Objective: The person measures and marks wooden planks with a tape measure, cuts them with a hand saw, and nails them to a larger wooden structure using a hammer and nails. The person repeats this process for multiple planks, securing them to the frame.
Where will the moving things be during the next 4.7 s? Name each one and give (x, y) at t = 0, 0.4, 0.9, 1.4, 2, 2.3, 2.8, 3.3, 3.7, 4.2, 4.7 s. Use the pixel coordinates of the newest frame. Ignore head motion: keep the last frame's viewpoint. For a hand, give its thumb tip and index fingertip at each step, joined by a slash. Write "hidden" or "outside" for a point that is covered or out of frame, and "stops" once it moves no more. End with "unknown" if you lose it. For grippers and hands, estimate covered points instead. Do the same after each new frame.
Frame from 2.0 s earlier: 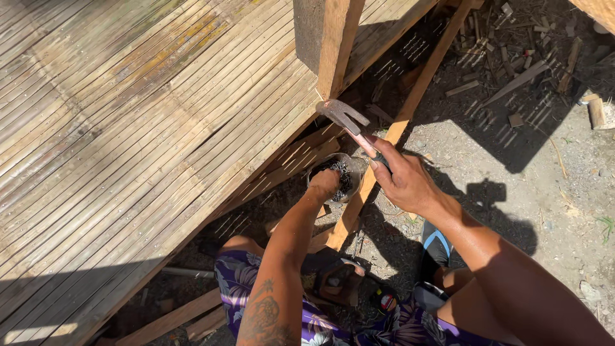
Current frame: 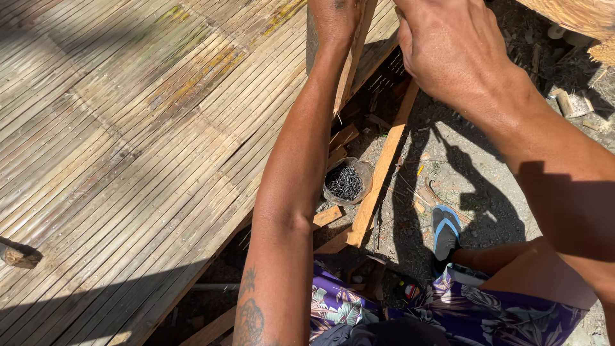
claw hammer with black grip: hidden hidden (424, 62) (356, 18) (398, 99) (396, 173) (397, 185) stops
yellow and black tape measure: (409, 291) (409, 291) (409, 291) (409, 291) (409, 291) (409, 291) (409, 291) (447, 339) outside outside outside
long wooden plank: (394, 139) (394, 139) (394, 139) (394, 139) (394, 139) (394, 139) (419, 135) (396, 211) (334, 260) stops
left hand: outside (355, 83)/(342, 49) (378, 102)/(353, 51) (375, 104)/(355, 56) (343, 129)/(332, 95) (351, 213)/(344, 212) (359, 235)/(354, 228) (331, 328)/(320, 311) outside/(225, 338) outside outside
right hand: (410, 30)/outside (418, 34)/outside (400, 60)/(385, 27) (388, 73)/(357, 32) (405, 139)/(408, 128) (403, 186)/(406, 184) (380, 213)/(376, 210) (431, 327)/(405, 334) outside outside (181, 330)/(184, 322)

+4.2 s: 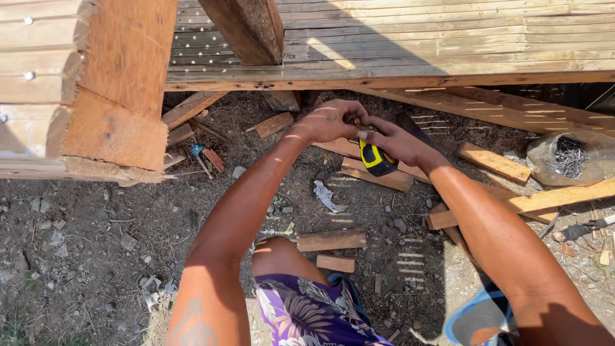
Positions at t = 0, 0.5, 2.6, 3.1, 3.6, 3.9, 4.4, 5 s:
yellow and black tape measure: (377, 157) (440, 135) (473, 74) (561, 240) (522, 223) (415, 214) (451, 197) (503, 207)
long wooden plank: (529, 203) (529, 203) (529, 203) (610, 198) (573, 196) (489, 193) (511, 187) (553, 186)
left hand: (360, 136)/(362, 125) (217, 40)/(213, 26) (384, 107)/(383, 98) (471, 225)/(470, 192) (377, 210)/(381, 192) (344, 179)/(344, 176) (381, 161)/(379, 160) (468, 181)/(453, 182)
right hand: (376, 143)/(372, 129) (439, 107)/(436, 108) unknown

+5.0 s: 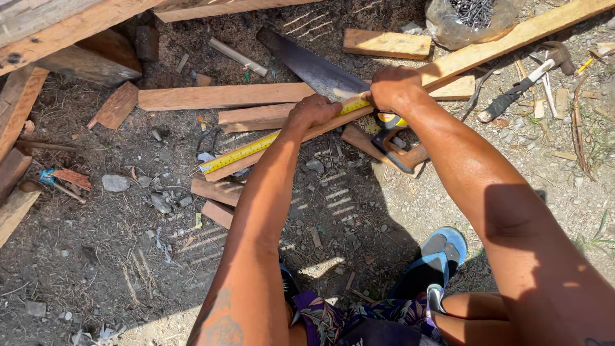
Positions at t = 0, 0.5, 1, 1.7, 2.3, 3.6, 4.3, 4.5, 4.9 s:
yellow and black tape measure: (390, 117) (405, 119) (407, 120) (394, 121) (360, 199) (373, 183) stops
hand saw: (332, 84) (332, 84) (332, 84) (332, 84) (332, 84) hidden (357, 118) (359, 126) (364, 138)
long wooden plank: (428, 75) (435, 76) (437, 75) (431, 79) (388, 91) (386, 94) (383, 94) (381, 90) (387, 91)
right hand: (374, 102)/(381, 97) (375, 99)/(391, 102) (375, 98)/(389, 100) (382, 104)/(380, 103) (356, 175)/(363, 168) unknown

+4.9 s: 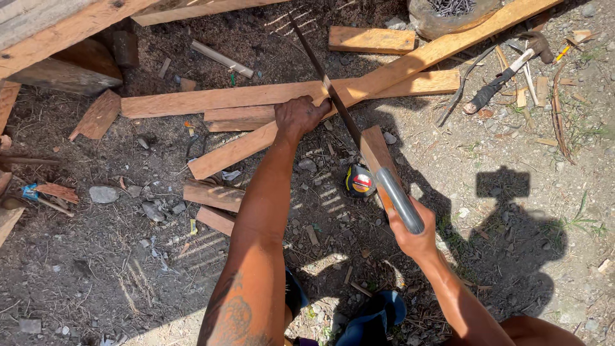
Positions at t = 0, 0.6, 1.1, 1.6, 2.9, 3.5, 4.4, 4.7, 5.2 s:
hand saw: (356, 135) (356, 128) (372, 151) (370, 144) (373, 152) (335, 80) (347, 129) (304, 69) (243, 48)
long wooden plank: (377, 82) (368, 77) (385, 74) (386, 77) (408, 76) (410, 79) (447, 91) (447, 91) (496, 54)
short sawn wooden piece: hidden hidden hidden hidden hidden hidden (216, 142) (234, 125) (261, 110)
left hand: (332, 101)/(313, 105) (325, 117)/(314, 93) (320, 113)/(317, 96) (322, 114)/(320, 95) (325, 123)/(323, 89) (324, 123)/(322, 90) (322, 113)/(311, 96) (250, 74)/(239, 47) (274, 77)/(255, 43)
right hand: (383, 192)/(383, 180) (388, 192)/(387, 182) (403, 211)/(401, 191) (392, 196)/(390, 180) (396, 219)/(398, 205) (365, 152)/(363, 147) (375, 197)/(372, 198) (316, 126)/(320, 120) (406, 82)/(411, 75)

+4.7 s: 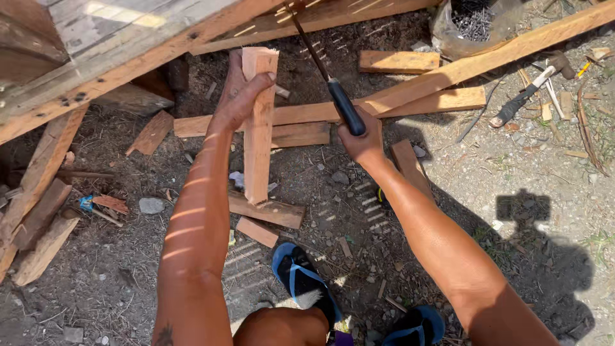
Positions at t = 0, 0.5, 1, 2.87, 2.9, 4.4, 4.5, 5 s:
claw hammer with black grip: (532, 87) (532, 87) (590, 42) outside outside outside outside outside
hand saw: (322, 69) (253, 71) stops
long wooden plank: (480, 62) (515, 35) (439, 63) stops
short sawn wooden piece: (258, 125) (285, 105) (424, 38) outside outside outside outside outside
left hand: (272, 75)/(261, 51) (298, 71)/(278, 43) outside outside outside unknown
right hand: (336, 121)/(340, 116) (422, 75)/(426, 68) (529, 90)/(548, 88) (89, 63)/(94, 33) (88, 63)/(92, 33) (69, 55)/(81, 30) (72, 60)/(83, 35) (154, 36)/(155, 49)

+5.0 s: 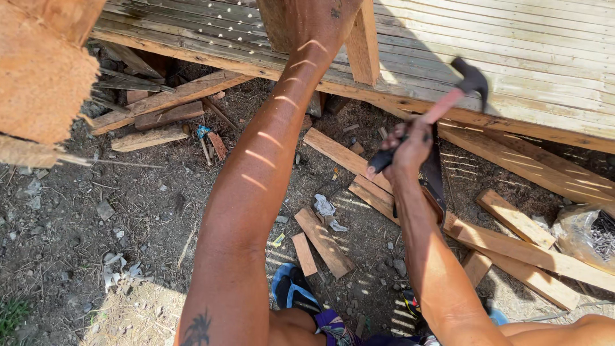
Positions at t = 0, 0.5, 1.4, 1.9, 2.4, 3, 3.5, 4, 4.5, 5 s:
claw hammer with black grip: (434, 113) (390, 107) (392, 104) (555, 18) outside outside (392, 107) (399, 117) (385, 112) (373, 183)
short sawn wooden piece: (362, 40) (337, 50) (332, 41) outside outside outside (328, 42) (328, 52) (318, 58) hidden
left hand: outside/(332, 5) outside outside (354, 1)/outside (349, 1)/outside (347, 10)/outside (337, 5)/outside (339, 11)/outside (327, 15)/(302, 10) (347, 67)/(334, 52)
right hand: (418, 106)/(406, 109) (384, 118)/(371, 124) (384, 114)/(371, 126) (486, 30)/(460, 33) outside/(390, 10) (421, 6)/(400, 19) (386, 111)/(379, 115) (365, 118)/(359, 121) (377, 111)/(369, 116) (369, 187)/(374, 185)

